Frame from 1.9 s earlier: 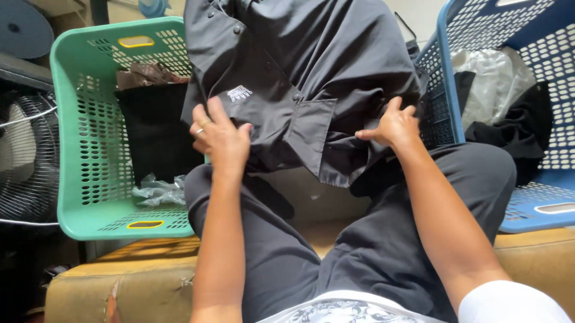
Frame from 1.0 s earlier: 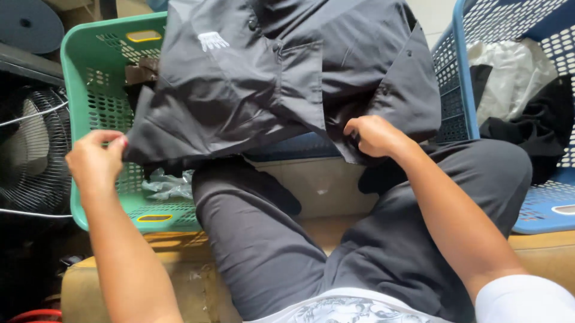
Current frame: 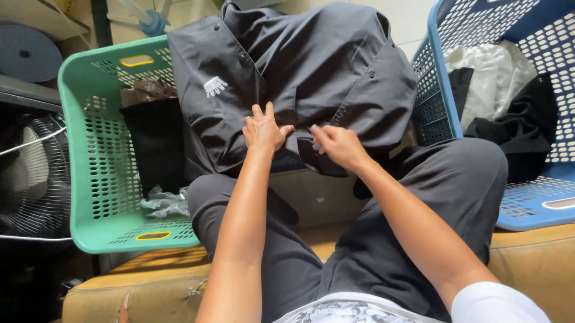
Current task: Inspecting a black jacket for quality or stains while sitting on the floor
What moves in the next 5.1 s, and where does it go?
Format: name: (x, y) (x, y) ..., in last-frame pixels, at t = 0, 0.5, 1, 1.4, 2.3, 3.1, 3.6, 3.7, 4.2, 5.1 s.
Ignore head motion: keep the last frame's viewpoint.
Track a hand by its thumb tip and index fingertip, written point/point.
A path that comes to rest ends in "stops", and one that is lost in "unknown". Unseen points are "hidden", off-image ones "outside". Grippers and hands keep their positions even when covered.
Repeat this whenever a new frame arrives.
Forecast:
black snap-button jacket: (295, 85) (299, 96) (307, 108) (307, 97) (304, 102) (282, 107) (291, 90) stops
left hand: (291, 127)/(268, 104) (306, 148)/(274, 127) (313, 158)/(280, 139) (301, 129)/(287, 123) (268, 140)/(260, 137) (257, 121)/(258, 119) (293, 122)/(292, 124) (300, 122)/(295, 126) (298, 118)/(293, 117) (289, 109)/(283, 104)
right hand: (314, 132)/(316, 144) (349, 139)/(370, 116) (366, 139)/(375, 128) (362, 137)/(367, 133) (341, 147)/(353, 140) (364, 74)/(364, 61) (306, 132)/(295, 109) (307, 135)/(292, 108) (307, 122)/(312, 120) (309, 111)/(313, 110)

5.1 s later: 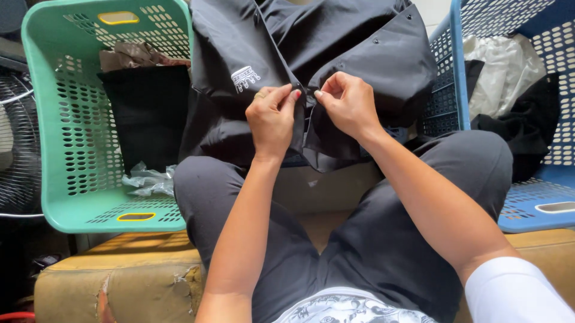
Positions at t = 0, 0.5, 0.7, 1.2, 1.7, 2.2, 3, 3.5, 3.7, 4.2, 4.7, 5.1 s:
black snap-button jacket: (304, 72) (307, 75) (308, 76) (309, 76) (307, 78) (309, 76) (314, 79) (314, 83) (318, 84) (315, 81) (319, 74) (315, 78)
left hand: (299, 93)/(294, 87) (309, 101)/(306, 95) (306, 103)/(304, 95) (306, 108)/(305, 99) (310, 113)/(309, 109) (312, 111)/(312, 102) (303, 122)/(308, 117) (296, 138)/(301, 143) (304, 93)/(301, 82) (294, 88)/(288, 89) (317, 94)/(311, 89) (316, 108)/(310, 102)
right hand: (319, 97)/(323, 96) (320, 100)/(319, 88) (319, 103)/(322, 92) (321, 106)/(322, 94) (322, 108)/(321, 91) (325, 102)/(324, 88) (358, 77)/(356, 70) (361, 110)/(362, 96) (359, 111)/(355, 99) (355, 102)/(360, 92) (329, 99)/(337, 89) (326, 102)/(331, 93)

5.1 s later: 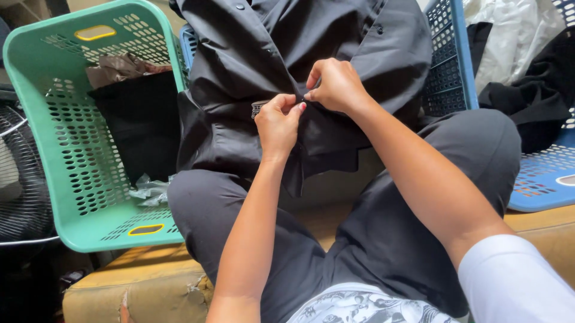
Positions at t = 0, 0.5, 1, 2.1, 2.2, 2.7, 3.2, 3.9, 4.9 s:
right hand: (311, 99)/(315, 90) (321, 104)/(310, 81) (322, 93)/(340, 77) (309, 117)/(310, 111) (310, 112)/(311, 105) (308, 99)/(306, 100) (307, 99)/(308, 97) (308, 101)/(310, 101) (309, 95)/(306, 92)

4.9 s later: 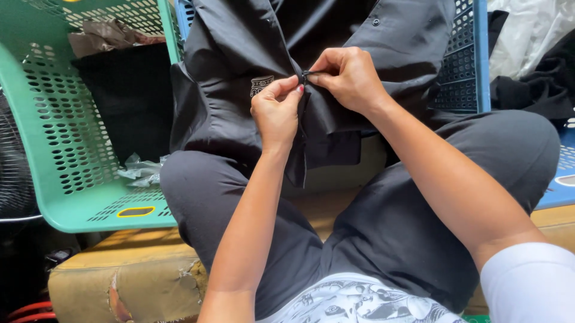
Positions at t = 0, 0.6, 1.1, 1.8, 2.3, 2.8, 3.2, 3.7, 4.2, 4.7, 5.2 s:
left hand: (298, 89)/(295, 80) (279, 92)/(285, 89) (261, 97)/(253, 92) (273, 87)/(268, 84) (282, 85)/(279, 81) (307, 86)/(305, 82) (300, 80)/(297, 78) (309, 83)/(305, 81) (307, 82)/(301, 80) (308, 85)/(304, 83) (304, 86)/(303, 81)
right hand: (315, 79)/(312, 77) (305, 121)/(301, 116) (319, 87)/(334, 91) (371, 64)/(380, 63) (350, 86)/(353, 83) (333, 82)/(338, 86) (345, 79)/(350, 79) (323, 72)/(330, 65) (326, 72)/(329, 63) (323, 76)/(323, 57) (321, 83)/(316, 72)

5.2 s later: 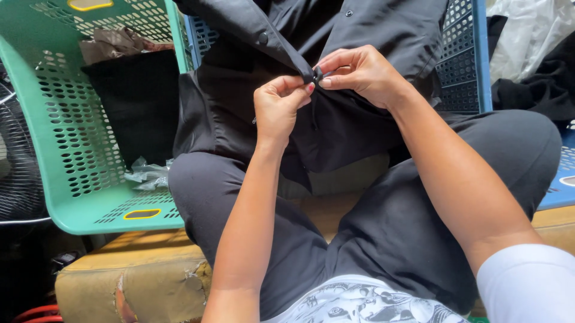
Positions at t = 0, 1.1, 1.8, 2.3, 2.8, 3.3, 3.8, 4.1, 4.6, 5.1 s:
black snap-button jacket: (311, 70) (306, 73) (300, 76) (305, 78) (308, 74) (315, 72) stops
left hand: (309, 88)/(308, 83) (304, 110)/(307, 109) (271, 98)/(259, 95) (275, 95)/(267, 97) (284, 66)/(280, 63) (296, 65)/(290, 66) (302, 69)/(298, 70) (302, 69)/(296, 72) (313, 73)/(307, 76) (313, 75)/(309, 74)
right hand: (326, 85)/(321, 74) (319, 110)/(318, 98) (336, 95)/(355, 81) (349, 103)/(353, 95) (368, 43)/(372, 40) (373, 33)/(366, 16) (354, 73)/(356, 70) (366, 32)/(374, 36) (330, 65)/(333, 60) (329, 73)/(327, 65)

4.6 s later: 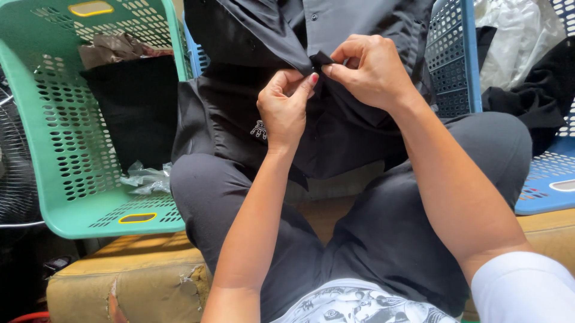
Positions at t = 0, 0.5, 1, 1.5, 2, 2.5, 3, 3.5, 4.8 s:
black snap-button jacket: (313, 76) (314, 77) (312, 78) (309, 77) (305, 76) (301, 83) stops
left hand: (314, 77)/(307, 80) (313, 79)/(310, 79) (310, 80)/(308, 77) (309, 83)/(309, 81) (296, 84)/(280, 98) (267, 103)/(252, 112) (260, 78)/(246, 96) (274, 65)/(257, 58) (255, 61)/(263, 61)
right hand: (331, 70)/(333, 66) (329, 78)/(328, 70) (327, 76)/(327, 65) (321, 81)/(315, 65) (309, 120)/(308, 104) (323, 99)/(334, 57) (343, 49)/(345, 47) (335, 45)/(339, 41) (318, 45)/(329, 45)

